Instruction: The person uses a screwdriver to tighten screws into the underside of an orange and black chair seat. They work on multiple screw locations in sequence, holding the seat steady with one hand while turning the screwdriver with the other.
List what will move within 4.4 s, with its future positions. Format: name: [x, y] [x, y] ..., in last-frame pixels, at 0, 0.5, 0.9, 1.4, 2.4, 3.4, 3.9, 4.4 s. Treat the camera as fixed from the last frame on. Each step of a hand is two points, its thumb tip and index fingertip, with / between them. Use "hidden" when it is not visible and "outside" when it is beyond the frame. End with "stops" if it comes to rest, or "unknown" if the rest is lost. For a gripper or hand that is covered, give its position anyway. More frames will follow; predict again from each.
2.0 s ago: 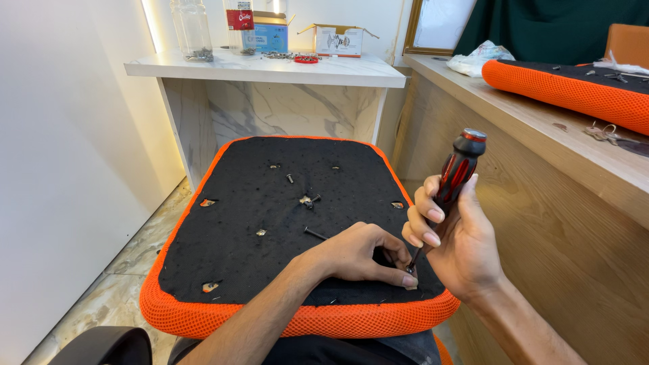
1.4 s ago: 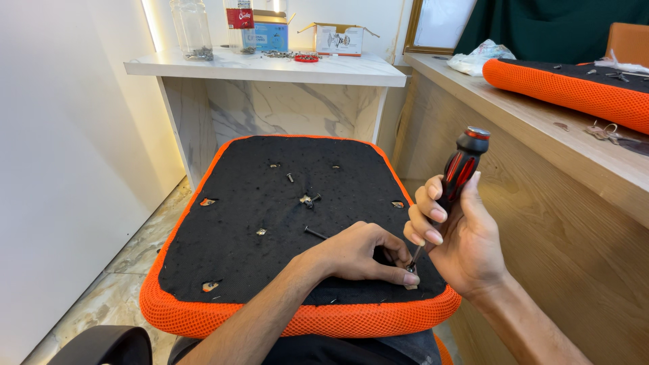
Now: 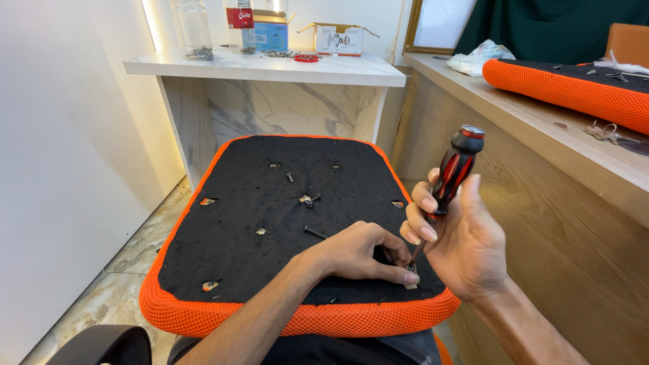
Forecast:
right hand: [480, 182]/[437, 188] [477, 166]/[437, 191] [483, 180]/[435, 188] [486, 162]/[442, 203] [481, 171]/[435, 186] [490, 175]/[436, 188] [481, 165]/[437, 189] [482, 180]/[440, 179]

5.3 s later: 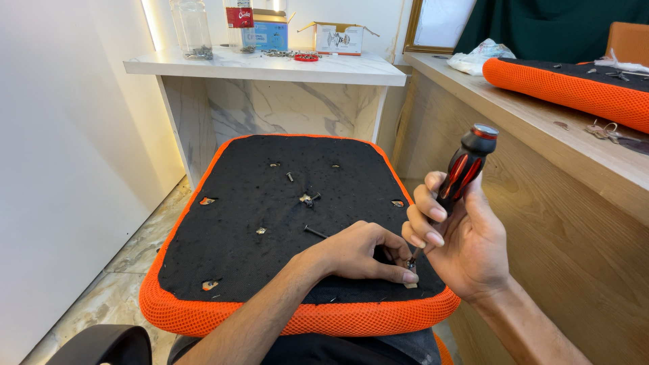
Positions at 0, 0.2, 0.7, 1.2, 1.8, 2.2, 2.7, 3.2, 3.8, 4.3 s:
red and black screwdriver: [458, 178] [459, 179] [450, 173] [460, 177] [455, 174] [459, 177] [461, 175] [460, 174] [494, 202] [457, 214]
long black screw: [411, 266] [412, 266] [412, 267] [413, 266] [415, 267] [414, 267] [413, 267] [412, 269] [412, 248] [382, 209]
left hand: [412, 284]/[401, 276] [413, 284]/[402, 275] [412, 285]/[402, 274] [412, 284]/[402, 275] [411, 286]/[403, 275] [411, 286]/[403, 276] [411, 286]/[402, 275] [410, 290]/[404, 273] [406, 256]/[405, 250] [380, 218]/[380, 208]
right hand: [482, 171]/[435, 188] [479, 165]/[435, 185] [471, 175]/[432, 180] [478, 165]/[435, 188] [484, 170]/[437, 180] [484, 162]/[436, 181] [490, 174]/[443, 182] [489, 172]/[444, 178] [528, 195]/[491, 186] [471, 198]/[448, 203]

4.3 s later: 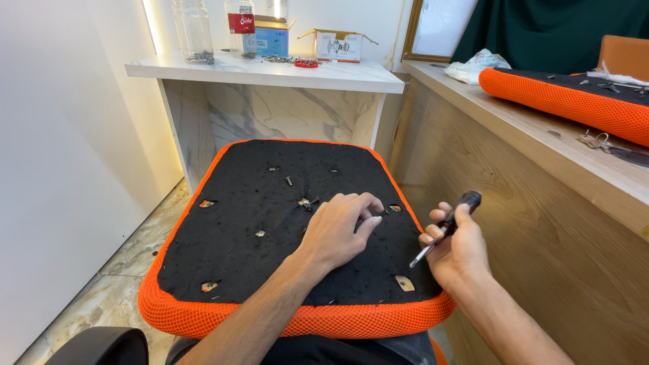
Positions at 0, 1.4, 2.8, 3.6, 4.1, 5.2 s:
red and black screwdriver: [453, 219] [402, 217] [324, 164] [267, 164] [273, 168] [269, 170]
long black screw: [380, 213] [293, 211] [293, 211] hidden hidden hidden
left hand: [378, 222]/[378, 212] [240, 210]/[206, 190] [259, 242]/[265, 233] [261, 233]/[257, 224] [265, 237]/[261, 227] [261, 244]/[266, 233]
right hand: [468, 204]/[445, 208] [400, 204]/[385, 218] [323, 160]/[311, 154] [263, 160]/[251, 155] [271, 168]/[256, 162] [286, 158]/[255, 166]

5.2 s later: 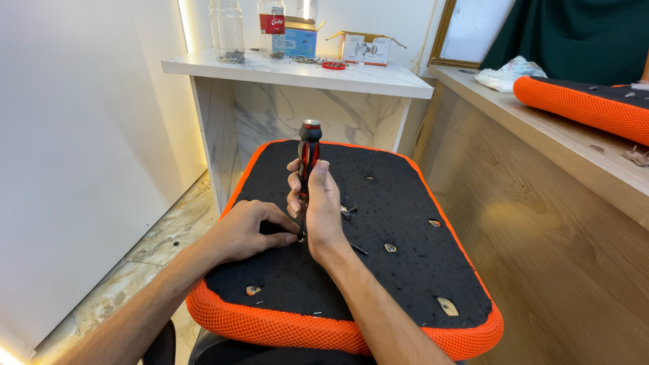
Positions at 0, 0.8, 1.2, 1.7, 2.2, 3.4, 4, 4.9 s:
red and black screwdriver: [306, 170] [314, 170] [312, 171] [316, 170] [319, 170] [313, 169] stops
left hand: [292, 243]/[296, 232] [279, 234]/[295, 225] [280, 233]/[296, 224] [278, 234]/[295, 229] stops
right hand: [325, 159]/[292, 166] [331, 157]/[308, 169] [336, 157]/[300, 172] [333, 159]/[311, 170] [342, 160]/[306, 169] [336, 154]/[301, 167] [331, 157]/[299, 165] [320, 159]/[304, 175]

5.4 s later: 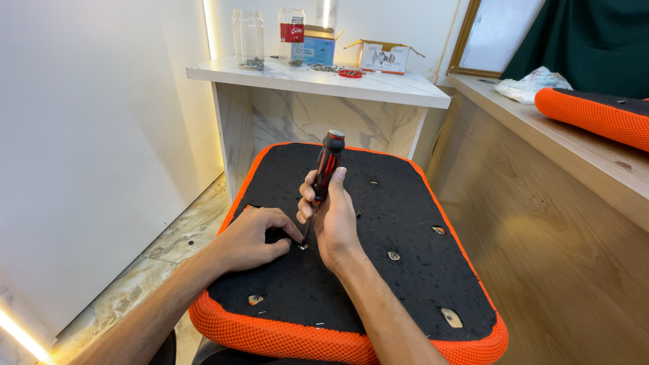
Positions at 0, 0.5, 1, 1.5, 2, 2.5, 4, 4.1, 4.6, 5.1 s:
red and black screwdriver: [322, 178] [306, 173] [310, 175] [319, 175] [319, 176] [320, 176] [326, 177] stops
left hand: [287, 245]/[298, 240] [287, 245]/[299, 240] [294, 250]/[297, 242] [301, 242]/[302, 224] stops
right hand: [346, 163]/[309, 180] [316, 161]/[302, 173] [331, 158]/[295, 175] [337, 162]/[309, 169] [348, 163]/[309, 172] [344, 157]/[307, 171] [356, 158]/[317, 169] [360, 159]/[319, 168] stops

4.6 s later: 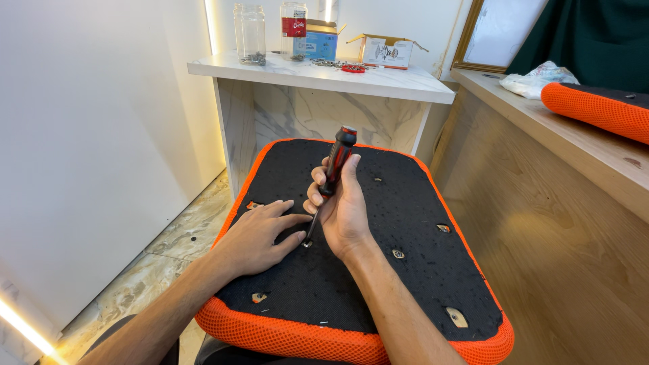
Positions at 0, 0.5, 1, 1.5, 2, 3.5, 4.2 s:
right hand: [363, 156]/[325, 165] [363, 159]/[323, 165] [362, 156]/[335, 166] [357, 154]/[317, 172] [348, 157]/[323, 172] [356, 157]/[326, 172] [353, 158]/[317, 170]

